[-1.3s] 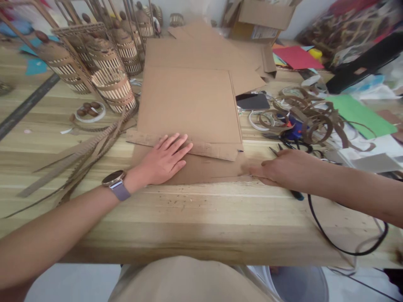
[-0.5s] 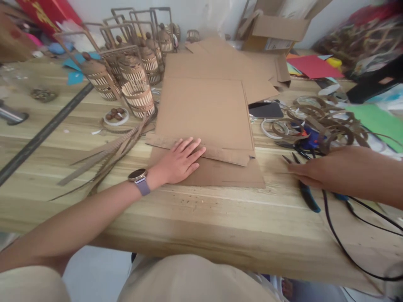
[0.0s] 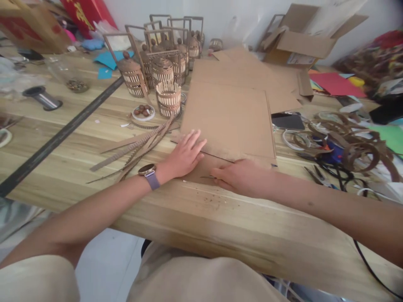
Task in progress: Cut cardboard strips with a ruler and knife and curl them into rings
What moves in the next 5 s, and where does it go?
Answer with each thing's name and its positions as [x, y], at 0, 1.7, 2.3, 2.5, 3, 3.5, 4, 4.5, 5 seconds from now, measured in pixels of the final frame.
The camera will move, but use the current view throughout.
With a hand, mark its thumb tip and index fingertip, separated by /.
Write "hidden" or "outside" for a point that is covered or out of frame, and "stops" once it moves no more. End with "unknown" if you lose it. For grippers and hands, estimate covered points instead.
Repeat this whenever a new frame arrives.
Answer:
yellow and black utility knife: [211, 178] [208, 179] [219, 180] [222, 180] [250, 183] [229, 183] [211, 183] stops
left hand: [203, 154]/[205, 141] [204, 159]/[208, 146] [204, 158]/[208, 146] [204, 158]/[208, 146] [203, 158]/[207, 145] [214, 156]/[218, 145] [216, 161]/[219, 147] unknown
right hand: [215, 178]/[218, 179] [217, 179]/[218, 183] [227, 178]/[222, 179] [230, 179]/[222, 178] [259, 184]/[246, 180] [234, 185]/[229, 183] [224, 182]/[220, 183] stops

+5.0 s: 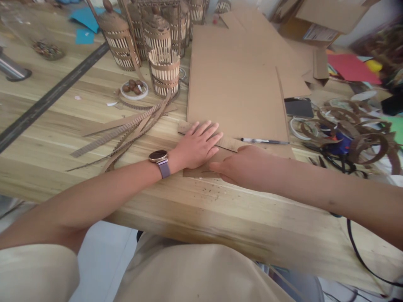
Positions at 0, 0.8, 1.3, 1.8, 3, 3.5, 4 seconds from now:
yellow and black utility knife: [210, 172] [225, 173] [244, 173] [220, 172] hidden [218, 174] hidden
right hand: [227, 169]/[221, 172] [244, 172]/[235, 175] [262, 174]/[249, 172] [229, 172]/[227, 173] [223, 167]/[212, 172] [235, 171]/[223, 176] unknown

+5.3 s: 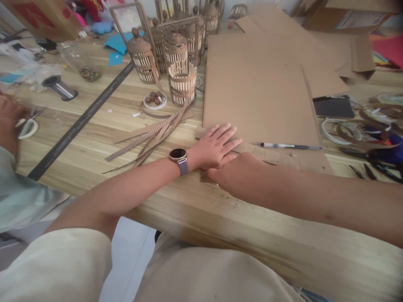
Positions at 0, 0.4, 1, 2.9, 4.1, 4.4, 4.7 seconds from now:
yellow and black utility knife: hidden [231, 183] hidden hidden [253, 183] [247, 181] [251, 182]
left hand: [233, 156]/[240, 140] [234, 156]/[239, 140] [233, 154]/[239, 140] [233, 156]/[240, 138] [229, 155]/[232, 136] [236, 160]/[239, 140] [235, 162]/[239, 142]
right hand: [235, 173]/[219, 179] [260, 179]/[246, 181] [227, 173]/[224, 177] unknown

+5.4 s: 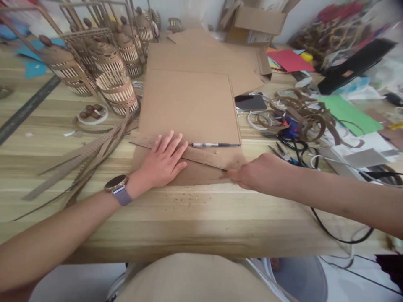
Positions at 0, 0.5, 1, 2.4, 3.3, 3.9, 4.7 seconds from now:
yellow and black utility knife: [227, 177] [224, 178] [239, 178] [206, 177] [244, 177] [235, 172] [200, 177]
left hand: [185, 162]/[187, 143] [197, 169]/[202, 149] [196, 170]/[202, 151] [188, 157]/[193, 138] [191, 160]/[194, 140] [184, 155]/[191, 137] [183, 154]/[191, 136]
right hand: [245, 176]/[236, 177] [240, 177]/[233, 177] [254, 177]/[241, 174] [214, 177]/[214, 177] [254, 178]/[244, 175] [238, 175]/[236, 171] [215, 174]/[208, 176]

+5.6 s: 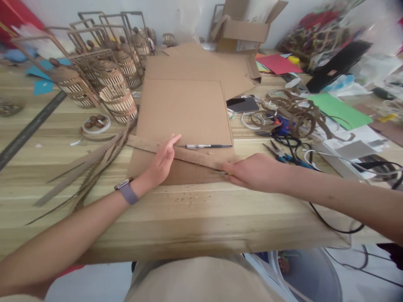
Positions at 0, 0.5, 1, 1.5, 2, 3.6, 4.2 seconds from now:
yellow and black utility knife: [225, 173] [179, 177] [187, 178] [256, 175] [236, 176] [245, 162] [168, 179]
left hand: [172, 148]/[181, 136] [161, 142]/[175, 132] [163, 144]/[176, 133] [164, 144]/[176, 134] [138, 152]/[144, 141] [153, 147]/[165, 136] [148, 145]/[161, 134]
right hand: [228, 175]/[227, 173] [190, 178]/[188, 177] [201, 174]/[196, 178] [268, 174]/[260, 172] [235, 178]/[235, 175] [238, 162]/[235, 163] [183, 174]/[177, 177]

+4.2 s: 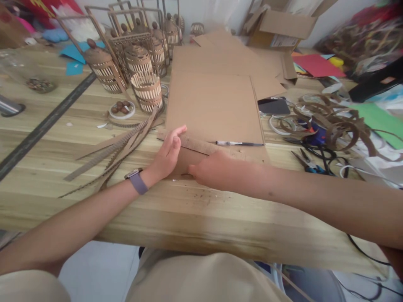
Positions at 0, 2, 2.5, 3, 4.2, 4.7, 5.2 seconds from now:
yellow and black utility knife: [188, 174] hidden [262, 174] [299, 176] [305, 152] stops
large cardboard sheet: [213, 126] [213, 126] [213, 126] [213, 126] [218, 119] [215, 122] [219, 114]
left hand: [177, 137]/[187, 127] [171, 123]/[191, 138] [171, 129]/[191, 137] [170, 163]/[169, 153] [170, 171]/[166, 160] unknown

